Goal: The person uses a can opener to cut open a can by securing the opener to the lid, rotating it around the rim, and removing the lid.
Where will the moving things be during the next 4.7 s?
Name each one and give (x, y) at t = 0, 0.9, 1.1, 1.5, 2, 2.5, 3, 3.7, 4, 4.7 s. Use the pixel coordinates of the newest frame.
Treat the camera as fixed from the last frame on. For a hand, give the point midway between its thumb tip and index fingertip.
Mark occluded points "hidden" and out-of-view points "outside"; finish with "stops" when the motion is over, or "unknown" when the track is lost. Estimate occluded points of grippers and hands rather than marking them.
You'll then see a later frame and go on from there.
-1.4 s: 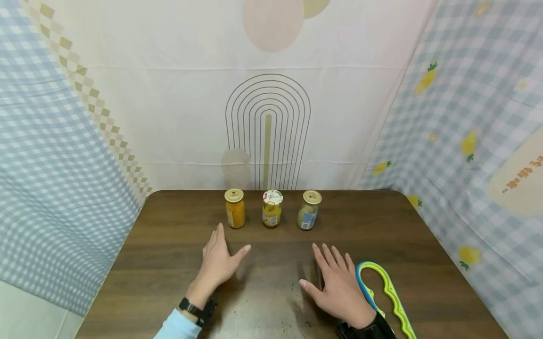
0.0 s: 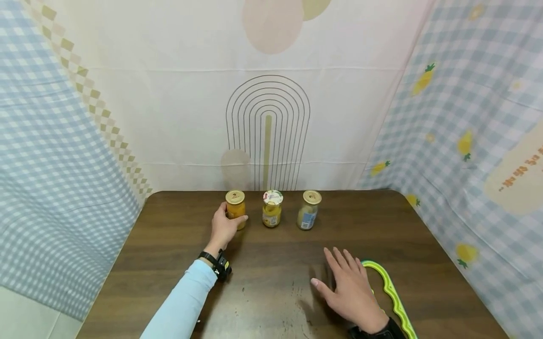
glass jar of orange puree: (237, 212) (236, 230) (236, 238) (234, 248) (240, 254) (247, 257) (270, 266) (278, 272) stops
gold metal jar lid: (235, 197) (233, 213) (234, 223) (233, 233) (240, 238) (247, 240) (275, 250) (286, 255) stops
blue and green jar opener: (389, 299) (376, 284) (376, 288) (382, 297) (380, 291) (362, 267) (313, 249) (287, 256) stops
left hand: (242, 209) (242, 226) (244, 233) (241, 242) (247, 246) (256, 250) (280, 260) (288, 262) stops
right hand: (321, 264) (366, 294) (369, 302) (381, 322) (385, 317) (368, 292) (326, 273) (304, 279) (300, 275) (296, 254)

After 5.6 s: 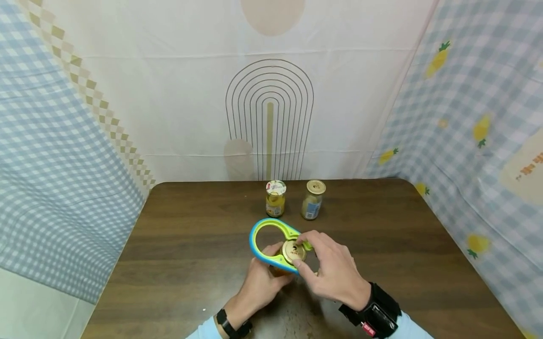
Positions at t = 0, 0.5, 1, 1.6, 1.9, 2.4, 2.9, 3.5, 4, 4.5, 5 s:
gold metal jar lid: (294, 250) (292, 252) (294, 252) (288, 253) (288, 255) (290, 256) (289, 257) stops
left hand: (294, 257) (293, 258) (295, 258) (290, 259) (291, 260) (293, 263) (293, 264) (295, 265) (293, 264) (294, 269) (295, 269)
right hand: (297, 251) (296, 252) (299, 253) (296, 257) (304, 260) stops

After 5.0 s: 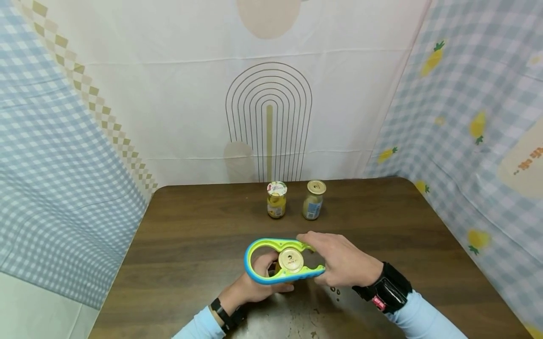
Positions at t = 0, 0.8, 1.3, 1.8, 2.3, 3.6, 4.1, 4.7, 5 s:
glass jar of orange puree: (283, 275) (285, 273) (272, 261) (250, 249) (249, 249) (241, 217) (244, 202) (240, 200) (238, 201)
gold metal jar lid: (291, 261) (292, 252) (302, 235) (311, 252) (314, 253) (315, 264) stops
blue and green jar opener: (288, 261) (290, 253) (300, 235) (308, 252) (311, 252) (312, 263) stops
left hand: (297, 269) (295, 268) (283, 259) (262, 248) (259, 247) (248, 214) (250, 202) (247, 199) (245, 202)
right hand: (306, 257) (307, 250) (316, 238) (326, 257) (329, 259) (328, 270) stops

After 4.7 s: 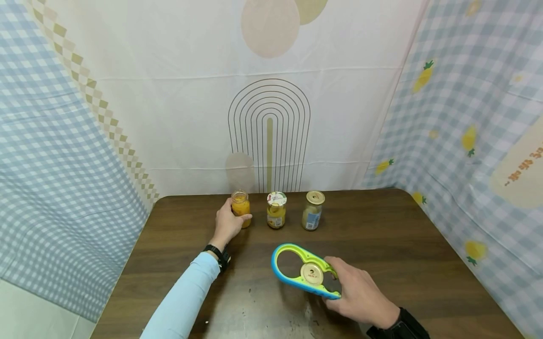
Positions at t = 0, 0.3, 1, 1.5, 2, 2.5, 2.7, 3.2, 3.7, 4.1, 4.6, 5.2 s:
gold metal jar lid: (311, 274) (311, 274) (311, 274) (310, 271) (308, 267) (304, 266) (300, 268) (297, 271) (297, 271) (294, 268) (274, 266) (255, 260)
blue and green jar opener: (309, 273) (309, 273) (308, 273) (307, 270) (305, 266) (302, 265) (298, 267) (294, 270) (294, 270) (292, 268) (300, 263) (305, 260)
left hand: (247, 208) (245, 211) (244, 212) (242, 223) (262, 256) (277, 259) (287, 257) (298, 260) (299, 262) (295, 259) (283, 268) (267, 259)
right hand: (324, 279) (324, 279) (323, 279) (323, 275) (322, 271) (318, 271) (314, 272) (309, 274) (309, 275) (306, 271) (315, 267) (320, 267)

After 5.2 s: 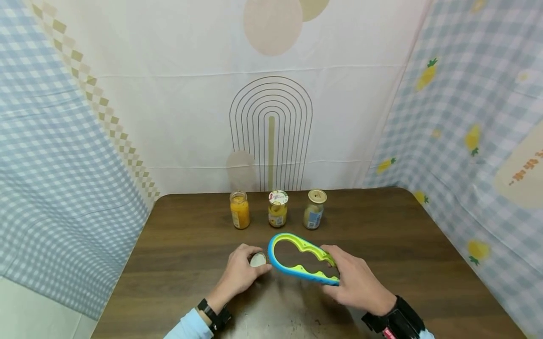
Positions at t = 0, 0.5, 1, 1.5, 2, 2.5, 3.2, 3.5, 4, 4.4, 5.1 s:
gold metal jar lid: (257, 260) (238, 258) (234, 257) stops
blue and green jar opener: (307, 260) (316, 260) (317, 261) (318, 264) (318, 262) (321, 256) stops
left hand: (269, 258) (248, 258) (245, 257) (243, 258) (245, 260) (252, 253) (266, 264) (264, 248) (272, 218) (280, 207) (285, 211)
right hand: (322, 266) (331, 266) (331, 268) (330, 269) (331, 268) (333, 263) (332, 265) (333, 265) (338, 262) (337, 262) (334, 263)

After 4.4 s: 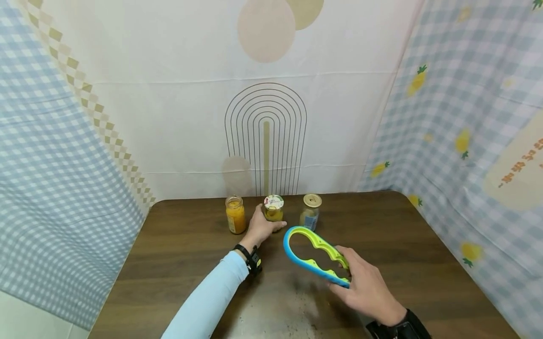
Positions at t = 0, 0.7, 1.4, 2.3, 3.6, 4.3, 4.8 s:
blue and green jar opener: (319, 257) (317, 259) (318, 257) (314, 259) (295, 263) stops
yellow jar with white patterned lid: (274, 211) (275, 211) (273, 231) (275, 257) (293, 269) stops
left hand: (276, 211) (281, 215) (279, 232) (281, 257) (300, 269) (302, 271) (304, 271)
right hand: (332, 265) (329, 267) (330, 265) (323, 266) (305, 250) (303, 255) (304, 255)

